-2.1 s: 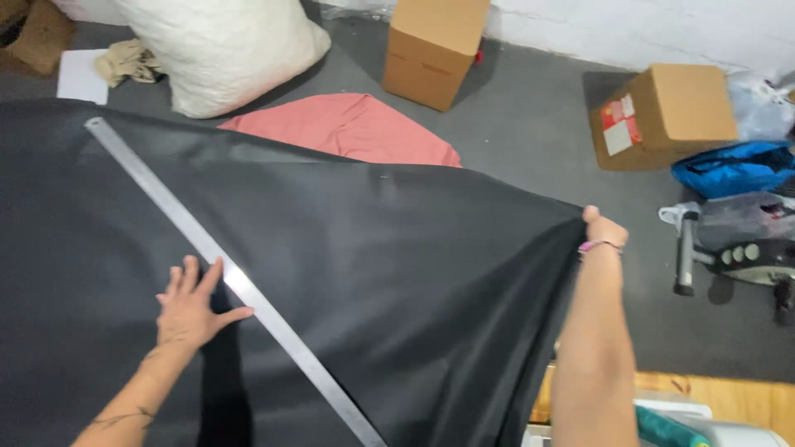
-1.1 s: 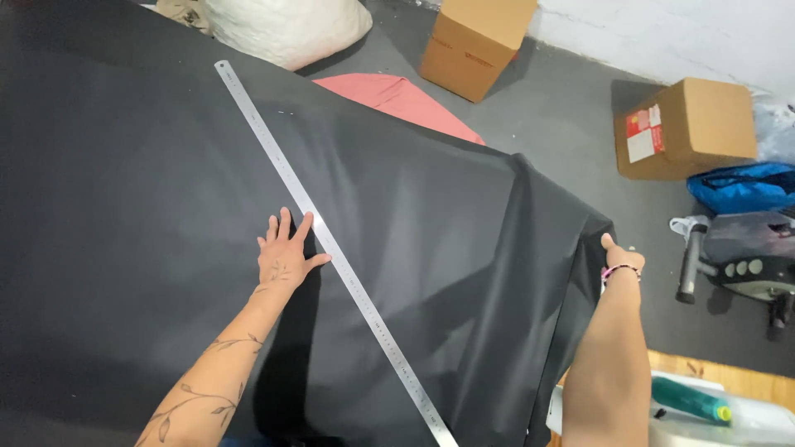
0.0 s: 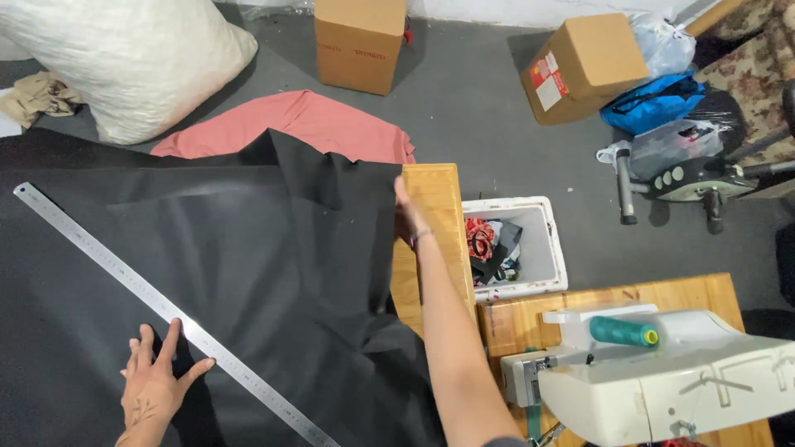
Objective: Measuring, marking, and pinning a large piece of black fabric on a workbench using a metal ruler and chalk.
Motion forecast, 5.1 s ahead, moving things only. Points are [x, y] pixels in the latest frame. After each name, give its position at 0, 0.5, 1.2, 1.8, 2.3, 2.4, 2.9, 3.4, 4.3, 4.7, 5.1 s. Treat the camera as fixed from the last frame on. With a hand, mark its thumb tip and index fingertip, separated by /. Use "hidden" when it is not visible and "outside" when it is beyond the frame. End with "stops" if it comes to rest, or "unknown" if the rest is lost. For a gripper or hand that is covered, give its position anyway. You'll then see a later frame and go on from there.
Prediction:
large black fabric: [211, 310] [249, 291] [257, 302] [256, 296] [251, 300] stops
long metal ruler: [193, 333] [195, 329] [206, 334] [288, 307] [299, 314] [297, 318] [215, 285] outside outside outside outside
left hand: [211, 360]/[175, 320] [208, 354]/[170, 317] [216, 356]/[180, 318] [291, 321]/[261, 280] [291, 322]/[265, 279] [275, 328]/[253, 291] outside outside outside outside outside
right hand: [421, 181]/[376, 182] [523, 113]/[515, 95] [514, 165]/[499, 156] [607, 222]/[630, 232] [438, 218]/[446, 207] [372, 281]/[385, 271] [302, 390]/[310, 365] [62, 440]/[74, 413] outside outside outside

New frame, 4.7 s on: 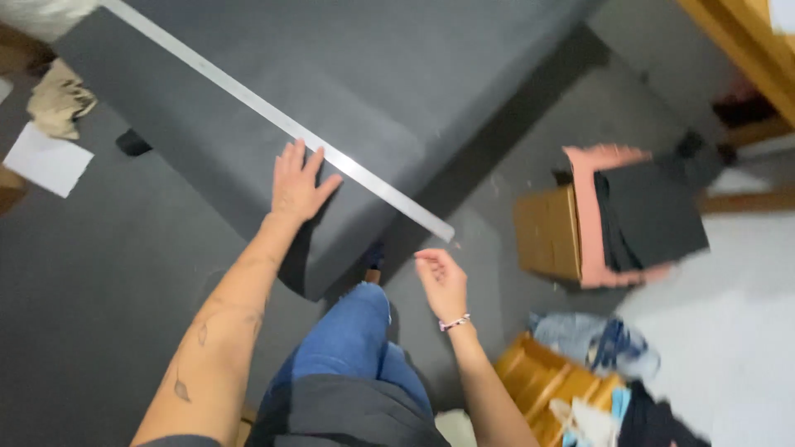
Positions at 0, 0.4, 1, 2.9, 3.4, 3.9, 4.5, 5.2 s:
large black fabric: [335, 81] [335, 81] [372, 13] [357, 49] [348, 71] [331, 48] [341, 41] [354, 67]
long metal ruler: [273, 115] [221, 81] [221, 81] [221, 81] [221, 81] [218, 101] [209, 103] [196, 119]
left hand: [339, 178]/[321, 150] [314, 177]/[306, 158] [247, 16]/outside [76, 79]/[76, 94] [54, 99]/[66, 106] [95, 97]/[89, 119] [77, 110]/[82, 121] [167, 96]/[137, 64]
right hand: [421, 263]/[419, 254] [366, 293]/[367, 289] [412, 199]/[395, 207] unknown

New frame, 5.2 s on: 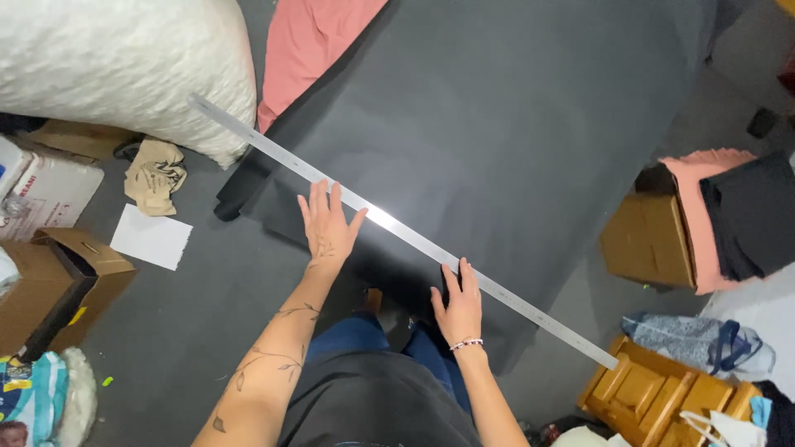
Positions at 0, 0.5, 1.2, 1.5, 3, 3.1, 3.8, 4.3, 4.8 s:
long metal ruler: [404, 231] [387, 220] [368, 210] [366, 208] [393, 239] [400, 247] [430, 258] [435, 256] [434, 250]
left hand: [365, 210]/[336, 186] [375, 219]/[343, 188] [368, 218]/[330, 187] [370, 218]/[329, 187] [363, 215]/[333, 204] [357, 215]/[323, 212] [360, 219]/[345, 219] [362, 213]/[343, 204] [373, 212]/[345, 206]
right hand: [434, 290]/[445, 265] [440, 295]/[453, 269] [435, 295]/[446, 266] [434, 295]/[445, 266] [534, 331]/[514, 328] [549, 320]/[516, 309] [602, 364]/[593, 351] [624, 363]/[622, 365] [608, 359]/[608, 358]

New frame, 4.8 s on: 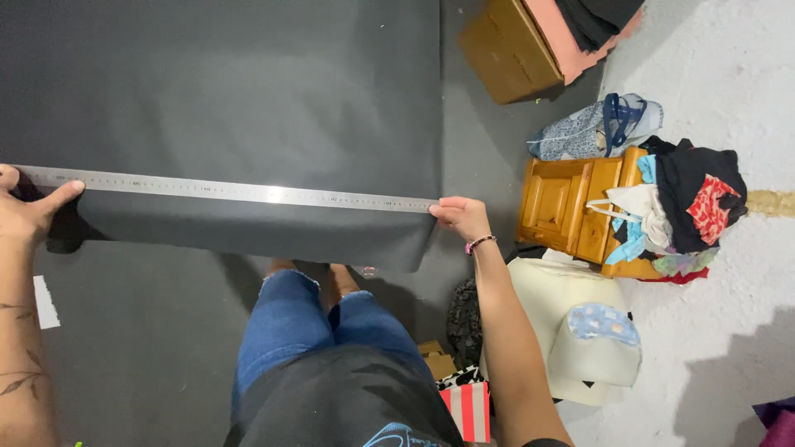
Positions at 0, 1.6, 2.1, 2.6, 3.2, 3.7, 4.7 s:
long metal ruler: [193, 187] [44, 164] [47, 162] [145, 161] [143, 146] [229, 99] outside
left hand: [79, 182]/[13, 195] [31, 198]/outside [40, 192]/outside [60, 178]/outside [263, 115]/[192, 96] [322, 93]/[292, 53] outside

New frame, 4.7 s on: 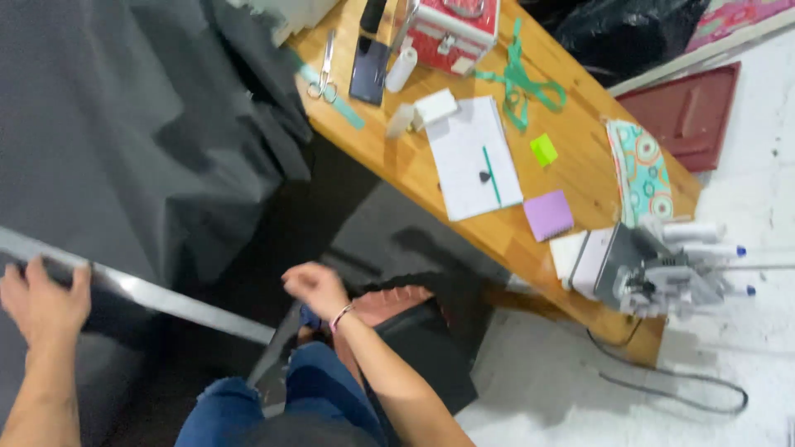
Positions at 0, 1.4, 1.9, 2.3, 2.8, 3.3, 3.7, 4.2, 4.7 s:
large black fabric: [106, 149] [106, 149] [106, 149] [106, 149] [106, 149] [106, 149] outside outside outside
long metal ruler: [99, 276] [2, 158] stops
clear plastic pin container: [400, 122] outside outside outside outside outside stops
left hand: [83, 263]/[35, 255] outside outside outside outside outside outside outside outside
right hand: [291, 281]/[289, 275] outside outside outside outside outside outside outside outside

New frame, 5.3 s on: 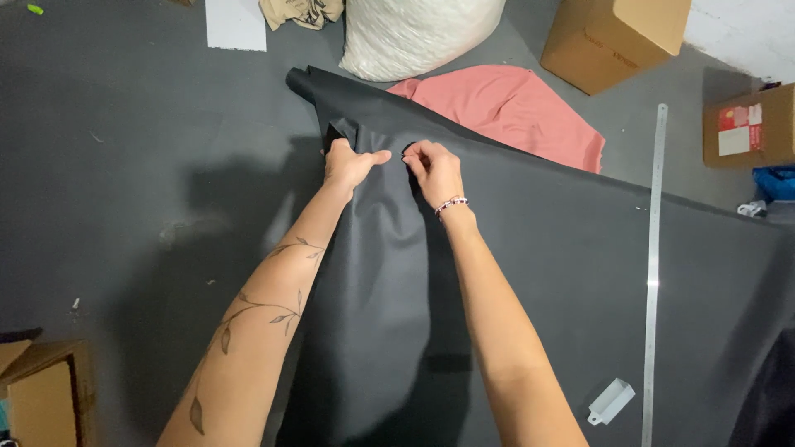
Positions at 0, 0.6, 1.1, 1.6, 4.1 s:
left hand: [388, 156]/[355, 151] [391, 143]/[362, 144] [389, 146]/[345, 147] [325, 144]/[309, 139] outside
right hand: [405, 159]/[407, 157] [404, 155]/[405, 152] [403, 158]/[421, 133] [424, 178]/[423, 167] outside

